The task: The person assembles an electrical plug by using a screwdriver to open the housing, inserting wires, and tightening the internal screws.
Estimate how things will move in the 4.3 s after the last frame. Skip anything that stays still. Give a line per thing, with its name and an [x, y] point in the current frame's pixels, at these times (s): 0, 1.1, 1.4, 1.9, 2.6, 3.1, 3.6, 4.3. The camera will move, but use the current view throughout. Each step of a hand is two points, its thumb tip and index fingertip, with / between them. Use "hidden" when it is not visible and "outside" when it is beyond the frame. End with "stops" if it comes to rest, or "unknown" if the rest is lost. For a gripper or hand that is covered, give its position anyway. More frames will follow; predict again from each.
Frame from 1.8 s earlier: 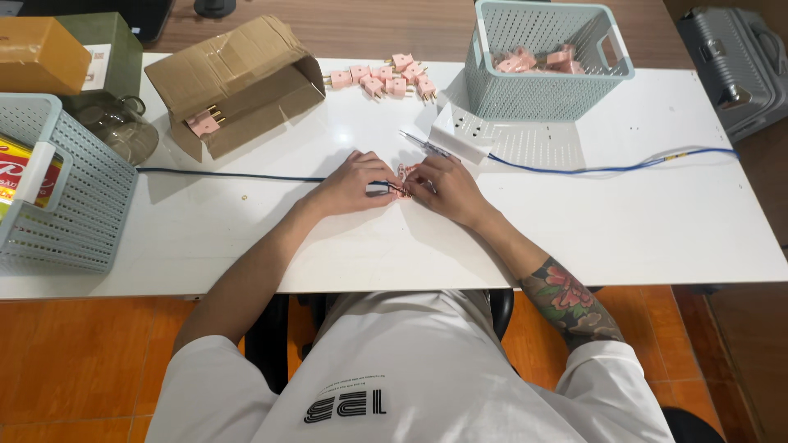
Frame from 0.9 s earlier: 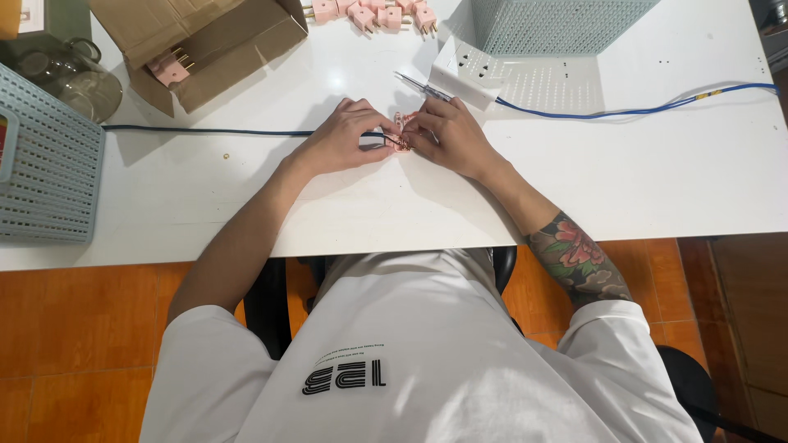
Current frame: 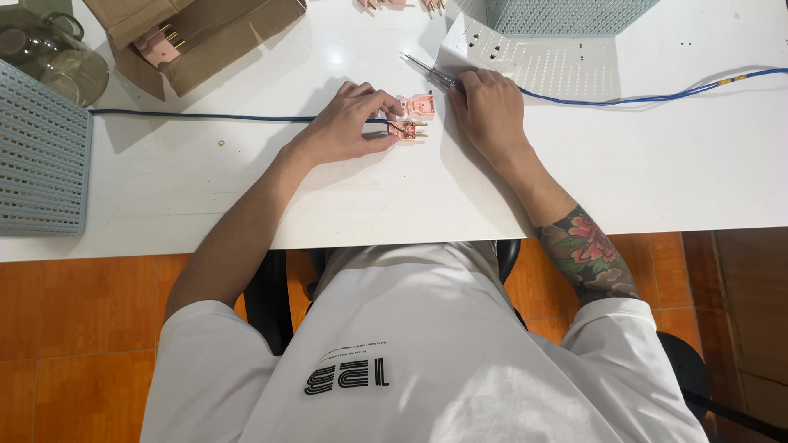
clear-handled tester screwdriver: [436, 75] [427, 89] [427, 93] [426, 96] stops
right hand: [453, 87]/[463, 84] [441, 83]/[431, 58] [442, 88]/[425, 66] [442, 91]/[423, 72] [426, 94]/[410, 76] [428, 92]/[409, 70] [414, 98]/[410, 70] [405, 98]/[411, 79]

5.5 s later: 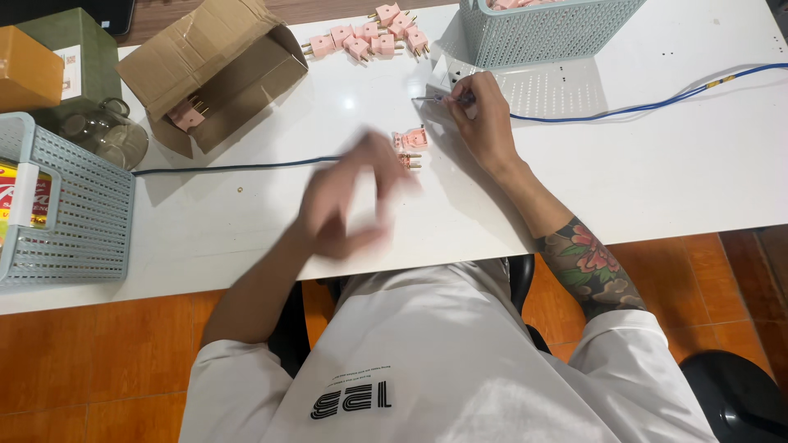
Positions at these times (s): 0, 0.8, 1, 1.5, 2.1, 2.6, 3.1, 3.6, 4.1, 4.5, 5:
clear-handled tester screwdriver: [446, 98] [433, 110] [426, 114] stops
left hand: [388, 219]/[385, 206] [387, 415]/[405, 383] [377, 359]/[381, 337] [392, 158]/[395, 149] [399, 163]/[404, 149] [397, 147]/[397, 156] [400, 151]/[402, 145] [386, 150]/[393, 151] [389, 154]/[391, 153] [393, 160]/[392, 153] [402, 147]/[402, 143]
right hand: [451, 99]/[457, 97] [436, 116]/[442, 108] [430, 124]/[429, 117] [413, 168]/[411, 156] [412, 160]/[414, 152] [406, 153]/[411, 145] [407, 148]/[406, 140] [408, 155]/[404, 149] [408, 162]/[409, 153] [413, 151]/[416, 146] [407, 152]/[408, 152]

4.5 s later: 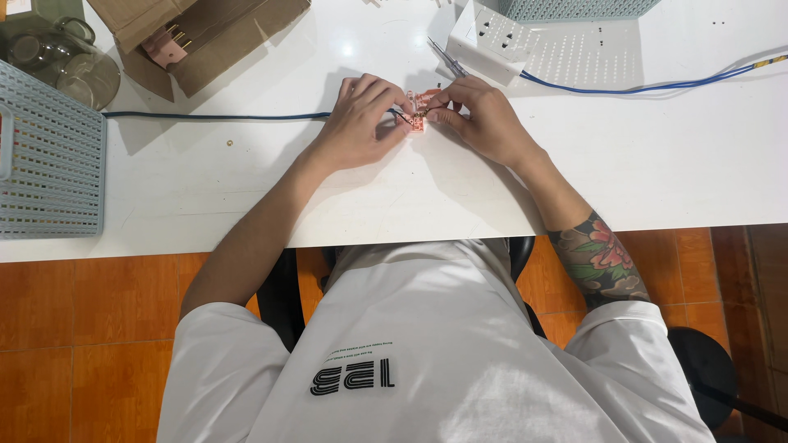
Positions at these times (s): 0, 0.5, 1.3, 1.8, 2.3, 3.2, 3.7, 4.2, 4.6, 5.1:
left hand: [406, 124]/[406, 116] [419, 110]/[420, 106] [418, 112]/[419, 99] [414, 109]/[412, 107] [408, 115]/[407, 107] [403, 117]/[406, 114] [404, 117]/[406, 115] [406, 122]/[405, 117] stops
right hand: [429, 115]/[433, 109] [423, 116]/[424, 116] [422, 113]/[417, 108] [422, 110]/[418, 106] [425, 118]/[430, 112] [424, 123]/[424, 115] stops

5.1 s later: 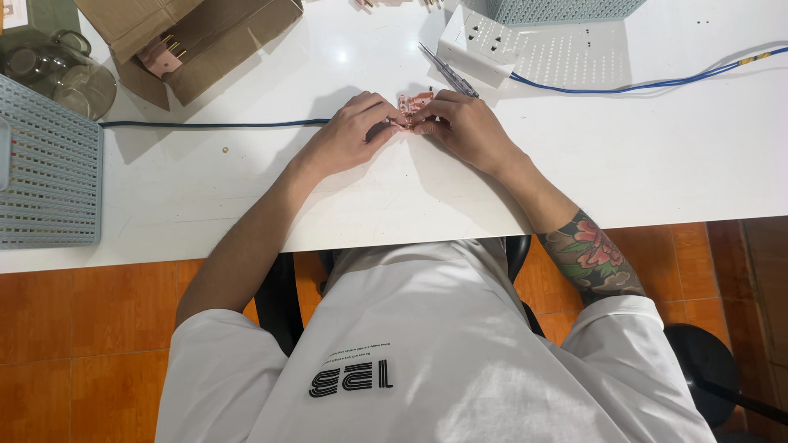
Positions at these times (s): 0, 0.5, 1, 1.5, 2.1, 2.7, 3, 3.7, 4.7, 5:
right hand: [413, 126]/[415, 118] [420, 125]/[418, 120] [424, 127]/[421, 120] [429, 125]/[426, 116] [427, 126]/[424, 117] stops

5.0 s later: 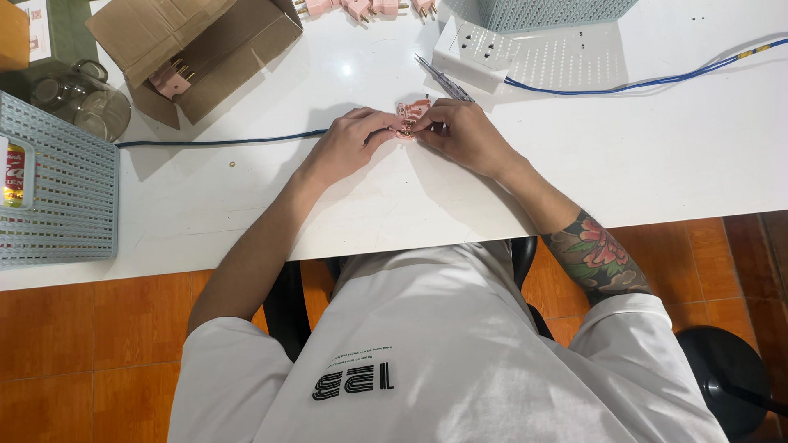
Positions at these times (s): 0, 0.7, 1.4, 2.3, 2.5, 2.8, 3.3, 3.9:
right hand: [420, 136]/[416, 129] [420, 138]/[415, 134] [424, 134]/[417, 130] [424, 130]/[423, 122] [424, 119]/[420, 105] [422, 124]/[419, 117] [414, 138]/[416, 125] [459, 83]/[468, 73]

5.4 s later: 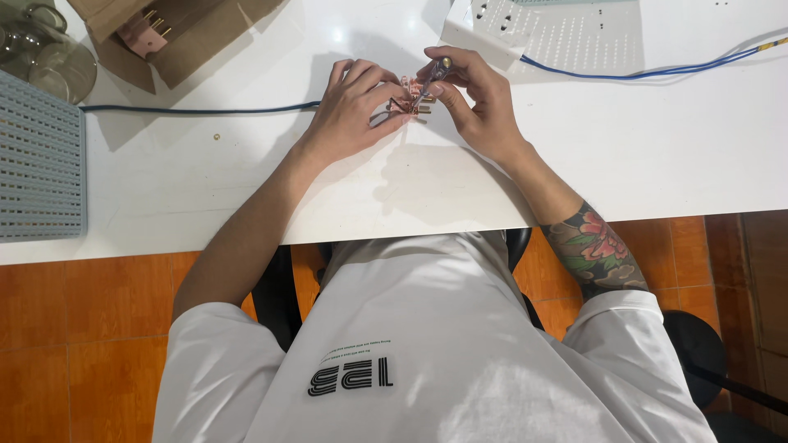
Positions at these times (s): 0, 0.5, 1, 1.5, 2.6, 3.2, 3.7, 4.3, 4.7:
right hand: [432, 84]/[431, 56] [435, 79]/[423, 48] [409, 78]/[408, 49] [415, 77]/[405, 48] [417, 81]/[411, 50] [409, 87]/[410, 54] [425, 72]/[410, 39] [420, 80]/[410, 42] [416, 79]/[412, 43]

